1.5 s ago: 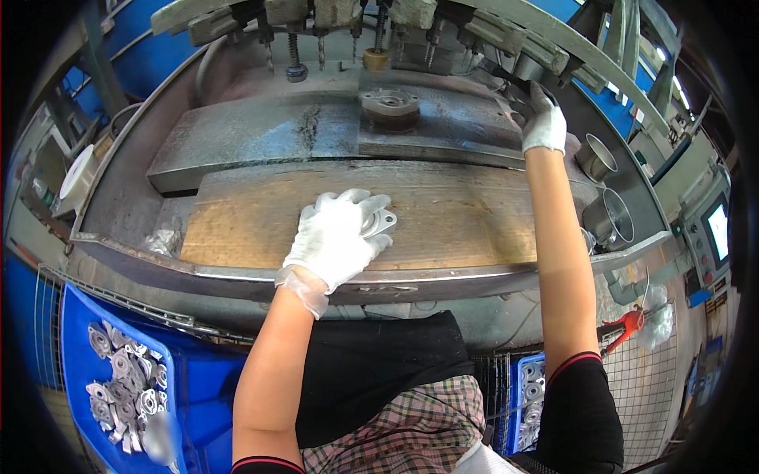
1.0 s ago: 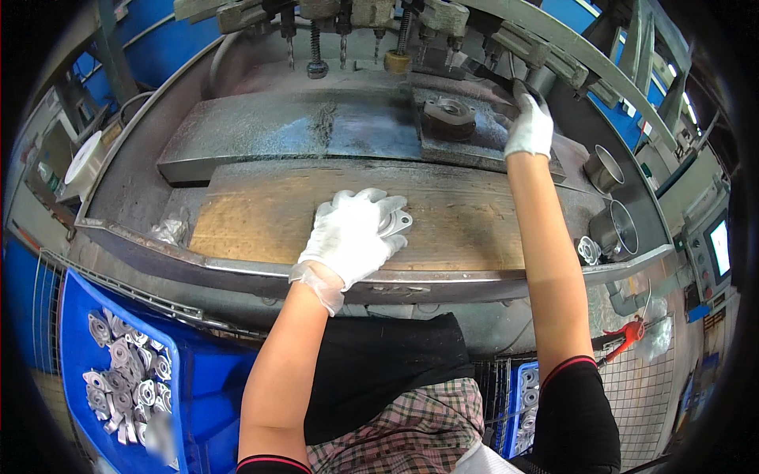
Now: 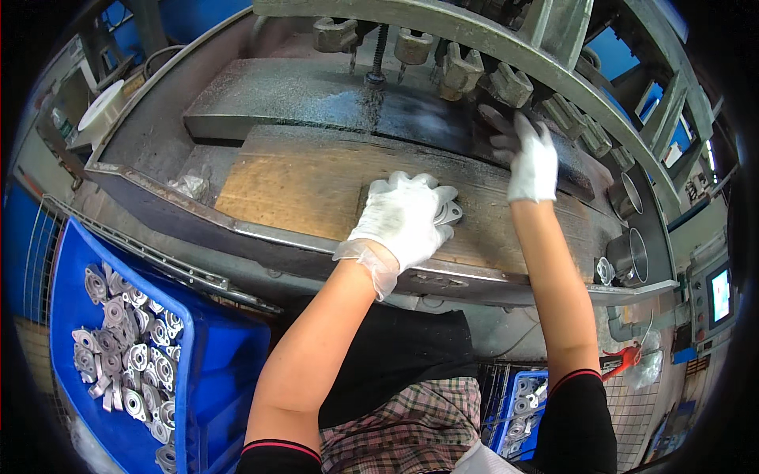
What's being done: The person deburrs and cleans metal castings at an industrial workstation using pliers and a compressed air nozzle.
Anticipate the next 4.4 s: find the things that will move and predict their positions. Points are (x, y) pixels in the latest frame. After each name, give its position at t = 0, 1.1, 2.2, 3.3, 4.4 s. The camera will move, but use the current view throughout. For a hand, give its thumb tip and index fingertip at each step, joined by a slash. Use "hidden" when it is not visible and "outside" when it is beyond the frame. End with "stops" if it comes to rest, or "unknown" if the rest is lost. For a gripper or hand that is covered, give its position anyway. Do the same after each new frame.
silver oval metal casting: (444, 212) (434, 210) (472, 214) (455, 328) (369, 311)
red compressed air gun: (625, 359) (625, 359) hidden (623, 349) (428, 347)
left hand: (445, 229)/(444, 194) (440, 227)/(435, 196) (477, 236)/(476, 204) (433, 304)/(468, 303) (350, 297)/(360, 295)
right hand: (519, 114)/(515, 113) (422, 88)/(420, 96) (648, 301)/(652, 291) (615, 360)/(619, 354) (435, 362)/(443, 350)

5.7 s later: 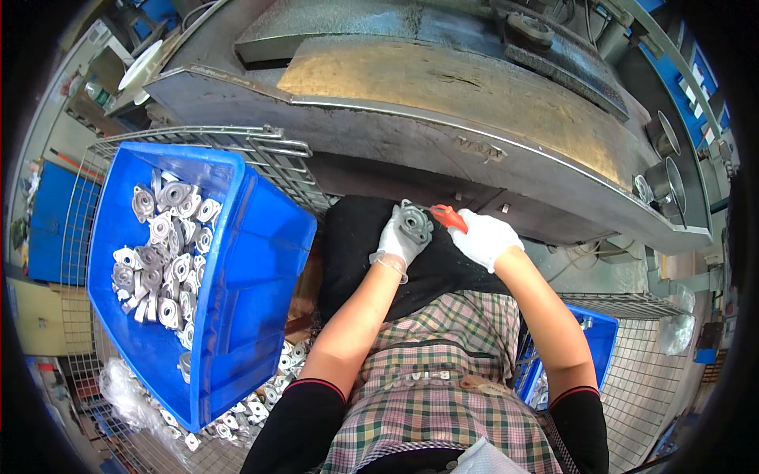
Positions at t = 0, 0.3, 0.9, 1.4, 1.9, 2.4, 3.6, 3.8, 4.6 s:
silver oval metal casting: (413, 222) (410, 221) (411, 221) (410, 222) (407, 223) (409, 219) (404, 222) (409, 220) (483, 241)
red compressed air gun: (448, 217) (441, 215) (453, 213) (452, 212) (438, 218) (460, 243) (464, 243) (470, 245) (679, 296)
left hand: (396, 208)/(417, 199) (400, 213)/(408, 201) (394, 205)/(415, 201) (394, 205)/(415, 201) (400, 214)/(405, 201) (389, 205)/(406, 201) (390, 211)/(411, 209) (391, 205)/(413, 202) (463, 209)/(499, 226)
right hand: (455, 229)/(466, 226) (448, 226)/(458, 222) (457, 225)/(466, 221) (456, 225)/(465, 221) (444, 231)/(455, 224) (467, 257)/(476, 248) (470, 256)/(480, 249) (474, 259)/(484, 254) (671, 292)/(675, 294)

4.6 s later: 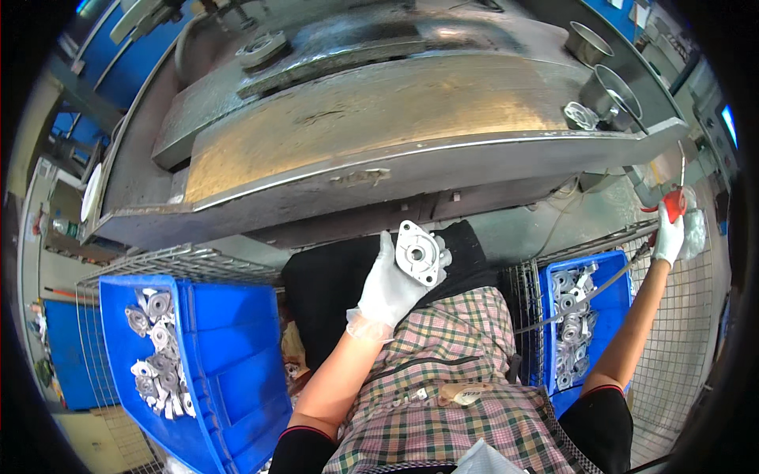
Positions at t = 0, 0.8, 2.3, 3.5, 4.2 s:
silver oval metal casting: (417, 254) (575, 309) hidden hidden hidden
silver oval metal casting: (261, 46) (261, 46) (270, 38) (342, 125) (342, 125)
silver oval metal casting: hidden hidden (212, 313) (147, 116) (264, 46)
red compressed air gun: (674, 204) (656, 212) stops
left hand: (386, 232)/(429, 233) (441, 234)/(436, 230) (215, 320)/(208, 309) (161, 129)/(148, 117) (256, 62)/(264, 50)
right hand: (663, 202)/(669, 201) (577, 314)/(580, 316) (290, 31)/(291, 24) (411, 112)/(405, 107) (405, 113)/(400, 107)

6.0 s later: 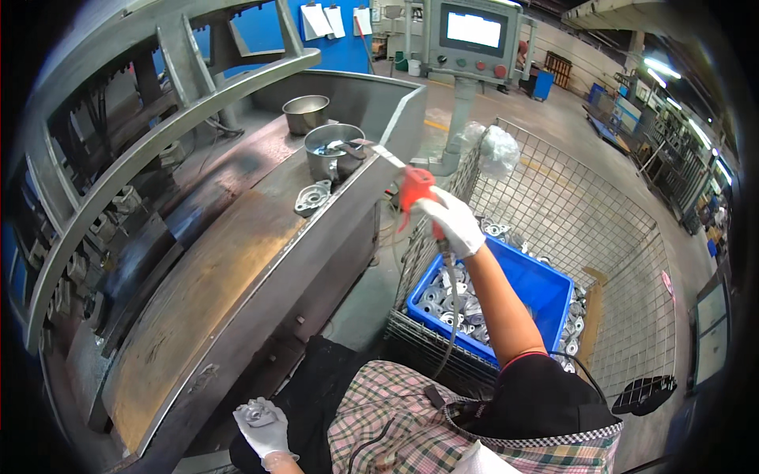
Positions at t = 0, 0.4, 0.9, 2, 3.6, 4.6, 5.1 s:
silver oval metal casting: (260, 414) (267, 409) (266, 413) (272, 407) (272, 409) (280, 386) (229, 366)
red compressed air gun: (416, 190) (304, 379) (303, 378) (307, 374) (279, 390) (357, 226) (414, 186)
left hand: (234, 408)/(242, 405) (241, 405)/(253, 407) (256, 412)/(264, 418) (255, 407)/(259, 403) (285, 405)/(273, 403) (248, 384)/(268, 369) unknown
right hand: (420, 208)/(416, 200) (312, 384)/(320, 380) (305, 392)/(317, 385) (309, 385)/(317, 377) (280, 401)/(288, 391) (381, 249)/(376, 235) (427, 191)/(435, 193)

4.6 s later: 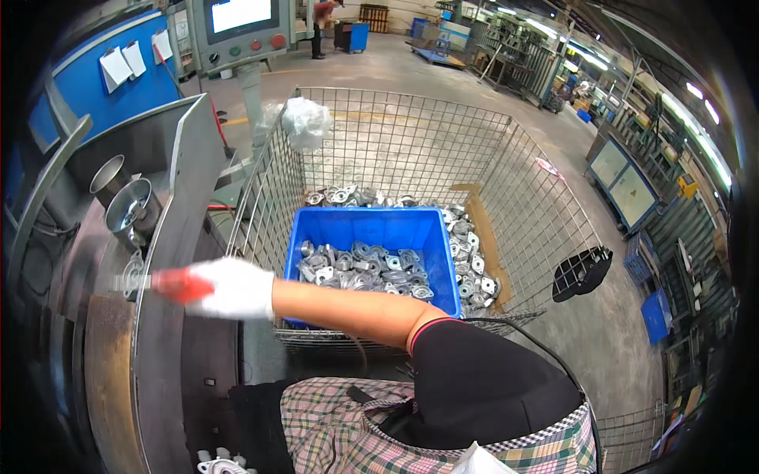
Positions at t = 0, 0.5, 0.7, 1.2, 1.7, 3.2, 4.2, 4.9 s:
silver oval metal casting: (221, 467) (179, 473) (163, 473) (128, 472) (128, 467) (128, 463) (129, 458) (128, 453)
red compressed air gun: (180, 284) (226, 202) (224, 202) (230, 205) (235, 208) stops
small dark-handled brush: (130, 225) (130, 225) (130, 225) (130, 225) (123, 213) (106, 217) (111, 223) hidden
right hand: (190, 310)/(184, 295) (224, 211)/(236, 206) (221, 201)/(227, 199) (184, 207)/(184, 196) (137, 197)/(133, 189) (111, 193)/(112, 190) (126, 188)/(125, 185) (26, 302)/(27, 300)

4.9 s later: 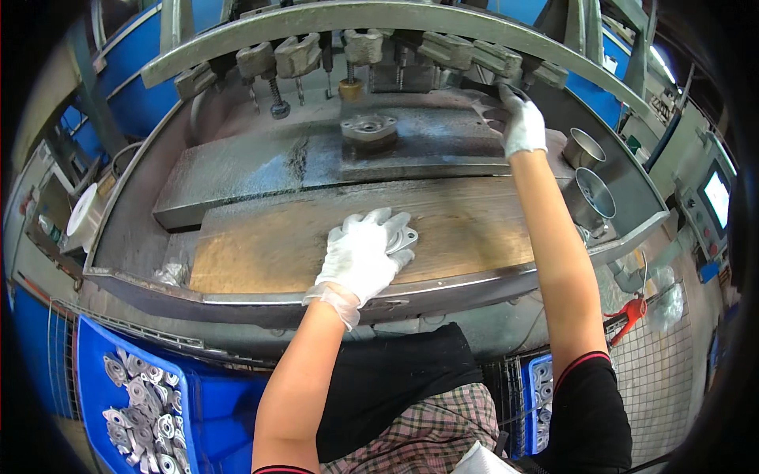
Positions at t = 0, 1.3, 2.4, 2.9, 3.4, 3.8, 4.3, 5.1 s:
silver oval metal casting: (398, 237) (408, 239) hidden (393, 239) (379, 238) (393, 179) (406, 191) (433, 216)
small dark-handled brush: (486, 89) hidden (279, 149) (505, 158) (610, 218) stops
left hand: (406, 255)/(400, 217) (412, 254)/(404, 222) (403, 246)/(396, 231) (405, 251)/(392, 216) (383, 249)/(382, 211) (420, 181)/(397, 130) (415, 210)/(414, 166) (446, 232)/(434, 202)
right hand: (503, 89)/(496, 87) (435, 128)/(439, 123) (286, 158)/(297, 152) (517, 180)/(516, 163) (609, 246)/(617, 228) (655, 297)/(659, 285) (618, 315)/(623, 303) (629, 320)/(623, 306)

